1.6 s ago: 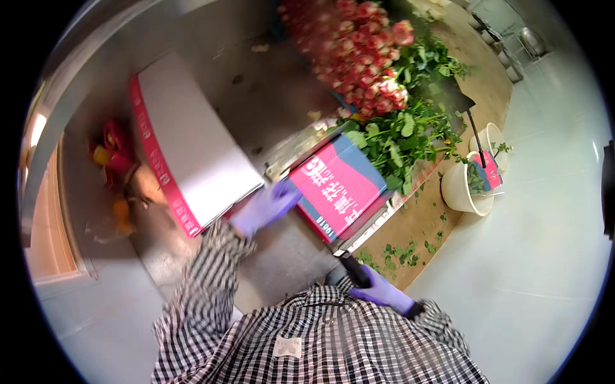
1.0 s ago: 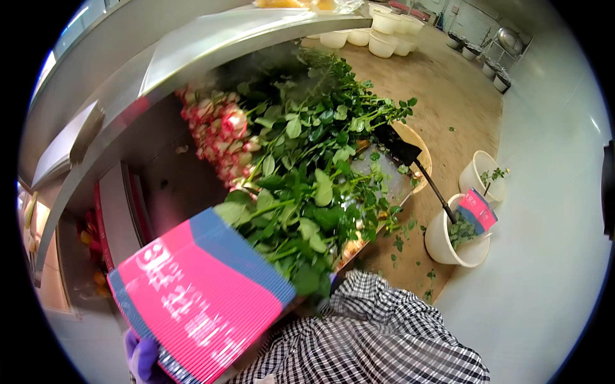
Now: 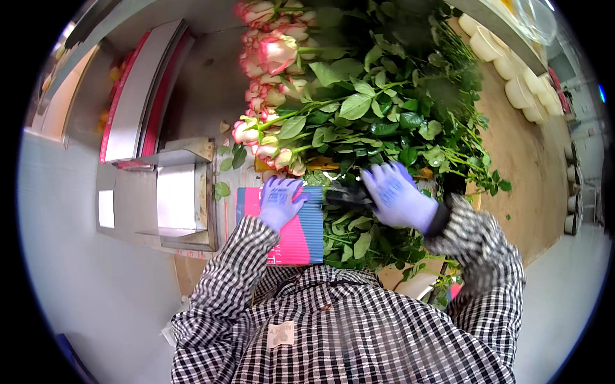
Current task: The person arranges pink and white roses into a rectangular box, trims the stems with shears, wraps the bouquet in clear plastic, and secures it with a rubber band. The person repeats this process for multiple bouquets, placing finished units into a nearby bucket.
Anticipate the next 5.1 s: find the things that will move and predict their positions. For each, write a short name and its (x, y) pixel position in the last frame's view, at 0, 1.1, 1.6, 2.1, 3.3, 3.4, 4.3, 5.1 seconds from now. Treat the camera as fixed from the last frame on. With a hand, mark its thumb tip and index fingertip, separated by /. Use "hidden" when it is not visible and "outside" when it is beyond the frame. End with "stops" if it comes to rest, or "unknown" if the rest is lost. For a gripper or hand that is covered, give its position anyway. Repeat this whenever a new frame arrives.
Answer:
rose bouquet in pink and blue wrap: (322, 228) (323, 242) (325, 221) (336, 196) (347, 188) (345, 190) (267, 213) (360, 195)
black plier stapler: (348, 198) (345, 229) (368, 174) (351, 251) (350, 243) (351, 245) (202, 112) hidden
left hand: (305, 200)/(298, 182) (309, 227)/(305, 227) (310, 195)/(304, 171) (319, 229)/(328, 212) (329, 220)/(333, 218) (329, 229)/(334, 233) (308, 241)/(303, 211) (443, 201)/(432, 183)
right hand: (377, 203)/(369, 176) (364, 201)/(338, 192) (379, 197)/(373, 168) (341, 256)/(344, 266) (334, 253)/(340, 246) (337, 256)/(343, 248) (203, 131)/(211, 116) (446, 239)/(436, 224)

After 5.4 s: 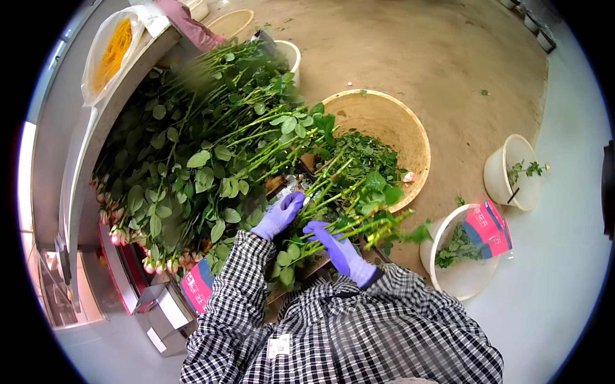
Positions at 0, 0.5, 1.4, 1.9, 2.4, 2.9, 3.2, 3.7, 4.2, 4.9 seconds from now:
rose bouquet in pink and blue wrap: (226, 257) (231, 253) (231, 255) (250, 216) (257, 239) (238, 254) (238, 261) (253, 260) (194, 274) (177, 276)
black stem cutter lever: (377, 251) (377, 251) (229, 98) (268, 172) (293, 215) (356, 221) (299, 227) stops
yellow rubber band: hidden hidden hidden hidden hidden hidden hidden (153, 31) (225, 137) (241, 226)
left hand: (303, 200)/(302, 195) (316, 218)/(301, 193) (312, 225)/(298, 202) (326, 180)/(318, 171) (317, 193)/(314, 187) (311, 210)/(296, 193) (301, 214)/(295, 204) (308, 220)/(309, 208) (228, 267)/(207, 238) (206, 244)/(183, 224)

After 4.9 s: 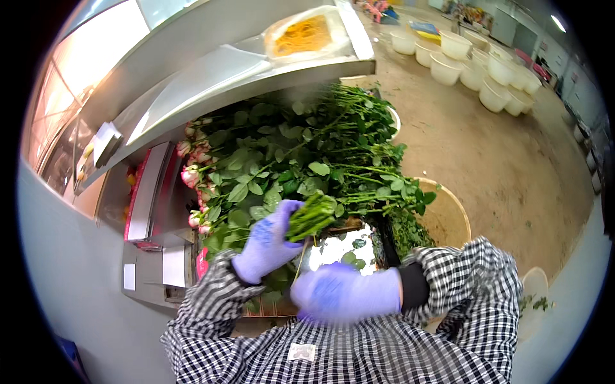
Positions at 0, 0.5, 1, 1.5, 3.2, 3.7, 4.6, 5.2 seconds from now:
rose bouquet in pink and blue wrap: (231, 245) (248, 261) (262, 256) (300, 267) (461, 364) (461, 368) (461, 288) (425, 344)
yellow rubber band: (306, 240) (320, 268) (335, 264) (406, 234) (580, 279) (584, 284) hidden hidden
clear plastic sleeve: (197, 84) (197, 84) (197, 84) hidden (184, 80) (189, 77) (275, 265) (293, 287)
left hand: (316, 234)/(307, 208) (331, 271)/(334, 240) (345, 270)/(339, 210) (228, 252)/(214, 233) (177, 106)/(180, 101) (178, 92)/(179, 92) (303, 290)/(299, 286) (333, 302)/(329, 299)
right hand: (329, 282)/(318, 269) (311, 247)/(319, 236) (356, 237)/(347, 233) (440, 311)/(429, 305) (442, 362)/(454, 343) (435, 364)/(450, 347) (451, 321)/(465, 297) (434, 360)/(438, 328)

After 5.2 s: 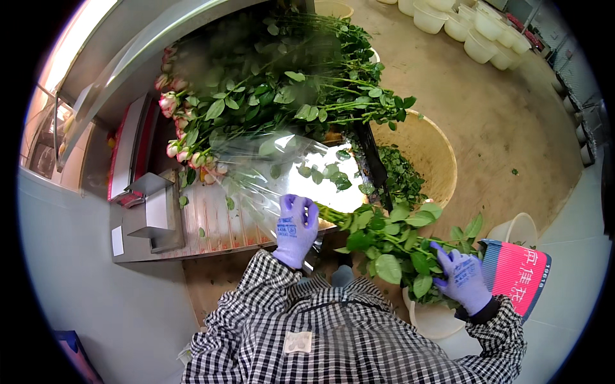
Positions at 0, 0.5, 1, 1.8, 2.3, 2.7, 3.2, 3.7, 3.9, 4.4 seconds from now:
rose bouquet in pink and blue wrap: (423, 257) (324, 207) (282, 227) (286, 246) (460, 331) (469, 299) (462, 302) stops
clear plastic sleeve: (269, 182) (280, 210) (256, 240) (291, 250) (454, 322) (460, 297) (462, 304) stops
white wrapping card with pink edge: (127, 149) (127, 149) (127, 149) (127, 149) (127, 149) (127, 149) (127, 149) (129, 147) (140, 147) (149, 212)
left hand: (316, 211)/(312, 208) (359, 274)/(358, 267) (340, 264)/(339, 260) (397, 303)/(397, 299) (466, 357)/(468, 354) (402, 280)/(402, 276) (246, 338)/(247, 334) (179, 320)/(180, 316) (139, 294)/(139, 291) (139, 220)/(147, 204)
right hand: (433, 280)/(435, 240) (297, 214)/(291, 188) (251, 235)/(248, 218) (380, 259)/(364, 254) (453, 370)/(449, 364) (499, 307)/(493, 302) (256, 321)/(254, 317) (112, 193)/(110, 177) (122, 198)/(120, 187) (94, 257)/(94, 252)

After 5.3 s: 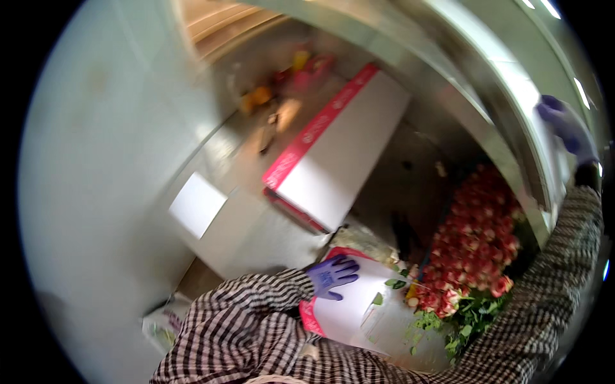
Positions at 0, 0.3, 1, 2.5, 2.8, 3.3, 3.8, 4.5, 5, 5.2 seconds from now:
white wrapping card with pink edge: (348, 298) (352, 296) (337, 315) (344, 323) (348, 322) (347, 316) (342, 315) (348, 320) (344, 319) (347, 322)
plain white divider card: (500, 67) (483, 129) (424, 239) (407, 269) (430, 277) stops
pink and white rose: hidden hidden hidden (429, 319) (343, 307) (346, 311) stops
pink and white rose: hidden hidden hidden hidden hidden hidden (453, 311) (418, 319) (395, 322) (387, 290)
large pink and white rose: hidden hidden hidden (488, 294) (488, 294) (490, 285) (491, 321) (400, 310) (419, 346) (400, 316)
left hand: (341, 298)/(356, 276) (342, 295)/(357, 275) (325, 283)/(339, 267) (310, 292)/(329, 273) (323, 285)/(326, 278) (308, 307)/(315, 293) (316, 306)/(321, 294) (320, 310)/(325, 298) (323, 308)/(327, 298) (327, 309)/(329, 297)
right hand: (546, 102)/(539, 100) (559, 271)/(562, 253) (359, 286)/(362, 292) (476, 342)/(480, 333) (365, 318)/(364, 308) (498, 282)/(506, 274) (490, 320)/(496, 304) (395, 305)/(401, 306) (416, 343)/(424, 331) (396, 317)/(400, 304)

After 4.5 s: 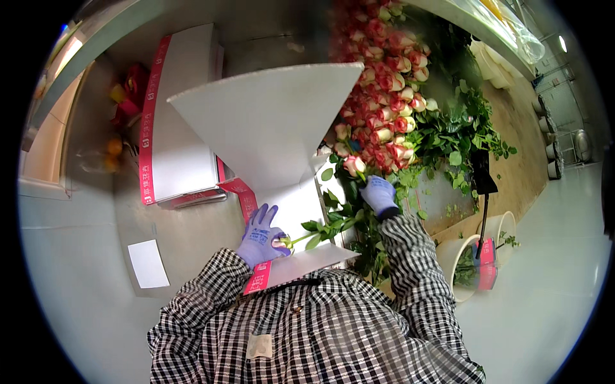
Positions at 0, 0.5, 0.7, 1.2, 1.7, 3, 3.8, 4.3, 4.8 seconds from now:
white wrapping card with pink edge: (293, 250) (283, 253) (291, 254) (296, 263) stops
pink and white rose: (336, 226) (329, 224) (331, 225) (335, 215) (340, 220) (319, 227) stops
pink and white rose: (383, 187) (367, 207) (330, 183) (333, 189) (333, 189) (319, 206) (314, 212) stops
large pink and white rose: (375, 187) (415, 214) (365, 197) (329, 237) (334, 242) (324, 241) stops
pink and white rose: hidden hidden hidden hidden hidden hidden (368, 214) (321, 198) (325, 206)
left hand: (287, 253)/(283, 237) (286, 249)/(284, 236) (290, 247)/(285, 234) (289, 237)/(287, 223) (290, 246)/(287, 232) (271, 237)/(269, 223) (278, 228)/(274, 207) (279, 228)/(260, 196) (273, 234)/(265, 208)
right hand: (361, 187)/(370, 184) (404, 215)/(399, 197) (355, 203)/(346, 187) (313, 244)/(309, 238) (312, 253)/(316, 245) (434, 130)/(433, 121) (362, 222)/(348, 203) (304, 209)/(294, 200) (428, 59)/(428, 45)

